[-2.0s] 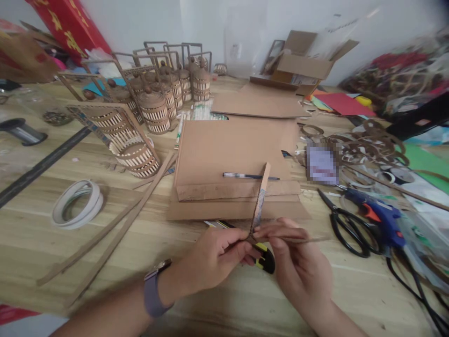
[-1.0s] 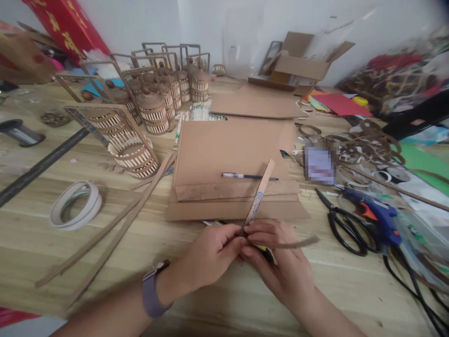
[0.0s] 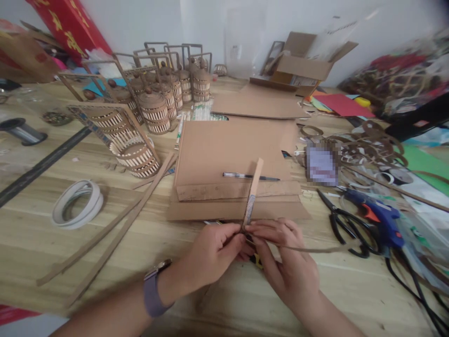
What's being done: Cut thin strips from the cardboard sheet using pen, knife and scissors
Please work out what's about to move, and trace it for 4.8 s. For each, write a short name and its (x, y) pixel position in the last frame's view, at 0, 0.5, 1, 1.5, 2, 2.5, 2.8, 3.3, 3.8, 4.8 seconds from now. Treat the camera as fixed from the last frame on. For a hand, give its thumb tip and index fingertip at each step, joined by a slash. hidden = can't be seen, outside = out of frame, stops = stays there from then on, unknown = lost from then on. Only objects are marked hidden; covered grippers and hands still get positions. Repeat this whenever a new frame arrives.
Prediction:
corrugated cardboard strip: (245, 227) (245, 227) (246, 232) (250, 237) (245, 233) (245, 234) (243, 231) (245, 234) (242, 231) (245, 235)
thin brown paper liner strip: (302, 249) (302, 240) (308, 229) (317, 222) (316, 230) (324, 233) (316, 220) (329, 229) (327, 221) (302, 216)
left hand: (251, 236)/(252, 252) (252, 236)/(253, 249) (259, 238)/(257, 250) (257, 244)/(256, 262) (254, 237)/(256, 247) (254, 239)/(257, 250) (251, 235)/(255, 247) (253, 239)/(256, 250) (248, 234)/(255, 243) (257, 240)/(257, 253)
right hand: (259, 234)/(252, 235) (251, 238)/(248, 240) (263, 236)/(255, 239) (264, 234)/(258, 237) (249, 238)/(249, 241) (260, 234)/(255, 239) (250, 237)/(248, 239) (261, 237)/(253, 235) (254, 236)/(248, 238) (262, 235)/(257, 231)

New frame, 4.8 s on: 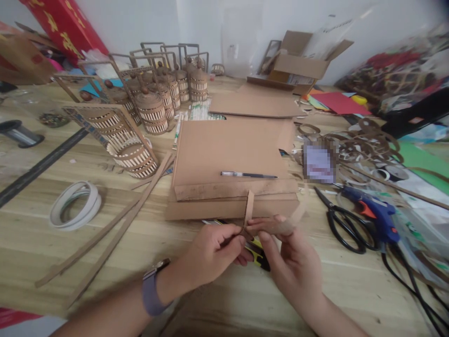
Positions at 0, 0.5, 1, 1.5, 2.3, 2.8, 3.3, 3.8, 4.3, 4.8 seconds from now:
thin brown paper liner strip: (298, 213) (294, 227) (299, 209) (308, 214) (302, 210) (305, 210) (307, 211) (299, 207) (300, 206) (289, 197)
left hand: (254, 238)/(255, 251) (251, 237)/(254, 254) (250, 232)/(254, 242) (252, 235)/(254, 244) (254, 234)/(260, 241) (255, 238)/(258, 248) (254, 239)/(257, 255) (250, 234)/(256, 241) (253, 237)/(253, 248) (243, 238)/(245, 252)
right hand: (260, 233)/(254, 229) (257, 232)/(252, 235) (250, 236)/(245, 237) (252, 238)/(248, 238) (254, 237)/(248, 237) (261, 233)/(252, 230) (259, 232)/(253, 229) (249, 238)/(248, 240) (254, 239)/(249, 244) (255, 238)/(247, 236)

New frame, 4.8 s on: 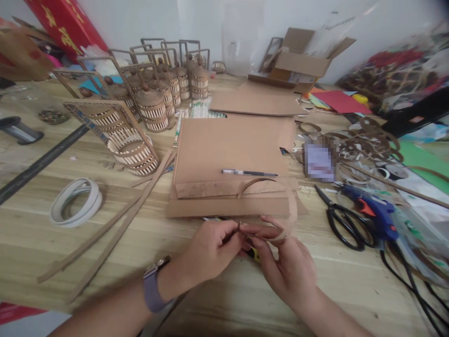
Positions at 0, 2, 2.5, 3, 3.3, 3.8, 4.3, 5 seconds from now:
corrugated cardboard strip: (237, 231) (197, 318) (272, 295) (313, 200) (252, 205) (230, 201) (216, 197) (184, 182)
thin brown paper liner strip: (290, 195) outside hidden hidden hidden hidden hidden hidden
black scissors: (340, 217) (340, 217) (340, 217) (340, 217) (340, 217) (338, 216) (317, 229) (277, 255)
left hand: (244, 235)/(246, 249) (260, 254)/(227, 266) (309, 322)/(267, 321) (207, 200)/(207, 166) (270, 249)/(266, 219) (242, 224)/(221, 191) (236, 208)/(227, 209) (261, 250)/(257, 248)
right hand: (257, 235)/(248, 233) outside (281, 288)/(269, 282) outside/(432, 258) (285, 263)/(284, 267) (345, 225)/(351, 223) unknown

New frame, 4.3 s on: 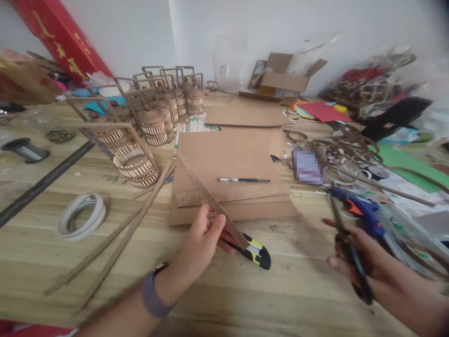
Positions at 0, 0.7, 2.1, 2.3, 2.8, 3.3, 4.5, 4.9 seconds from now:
corrugated cardboard strip: (213, 203) (184, 190) (179, 199) (178, 198) (183, 192) (187, 195) (196, 198) (204, 206)
black scissors: (315, 227) (275, 249) (277, 256) (277, 256) (275, 257) (270, 258) (265, 259) (269, 260)
left hand: (231, 212)/(224, 215) (256, 249)/(254, 249) (246, 237)/(240, 244) (246, 236)/(241, 243) (242, 232)/(241, 246) (244, 233)/(242, 247) (239, 227)/(234, 239) (245, 233)/(239, 244)

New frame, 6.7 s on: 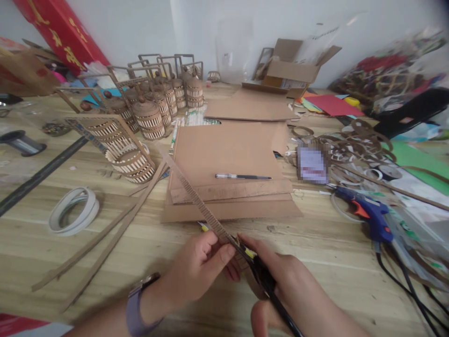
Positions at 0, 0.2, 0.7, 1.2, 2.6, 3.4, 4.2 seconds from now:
corrugated cardboard strip: (213, 223) (216, 225) (217, 222) (219, 227) (220, 238) (220, 238) (221, 242)
left hand: (237, 243)/(234, 256) (240, 244)/(237, 257) (231, 234)/(229, 245) (232, 234)/(231, 246) (232, 243)/(231, 251) (229, 240)/(232, 247) (227, 242)/(228, 250)
right hand: (234, 313)/(230, 249) (227, 314)/(232, 258) (228, 304)/(232, 250) (229, 297)/(232, 261) (229, 316)/(237, 279) (225, 303)/(242, 279) (223, 303)/(239, 278)

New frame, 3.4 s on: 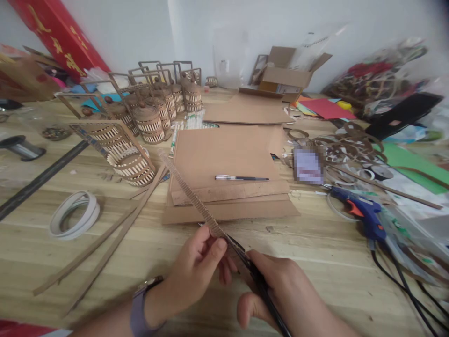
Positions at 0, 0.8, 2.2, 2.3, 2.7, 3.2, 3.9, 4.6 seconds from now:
corrugated cardboard strip: (220, 238) (222, 241) (220, 242) (222, 242) (221, 243) (223, 245) (220, 245) (218, 248)
black scissors: (254, 273) (254, 276) (252, 276) (251, 276) (250, 274) (250, 276) (249, 279) (290, 226)
left hand: (229, 239)/(232, 247) (227, 241)/(228, 250) (221, 237)/(224, 248) (224, 239)/(226, 250) (223, 238)/(225, 250) (225, 242)/(230, 250) (219, 235)/(223, 246) (209, 210)/(206, 227)
right hand: (226, 302)/(243, 279) (224, 302)/(240, 278) (222, 295)/(238, 278) (223, 292)/(238, 278) (220, 293)/(236, 278) (217, 292)/(235, 280) (216, 293)/(237, 280) (261, 220)/(279, 217)

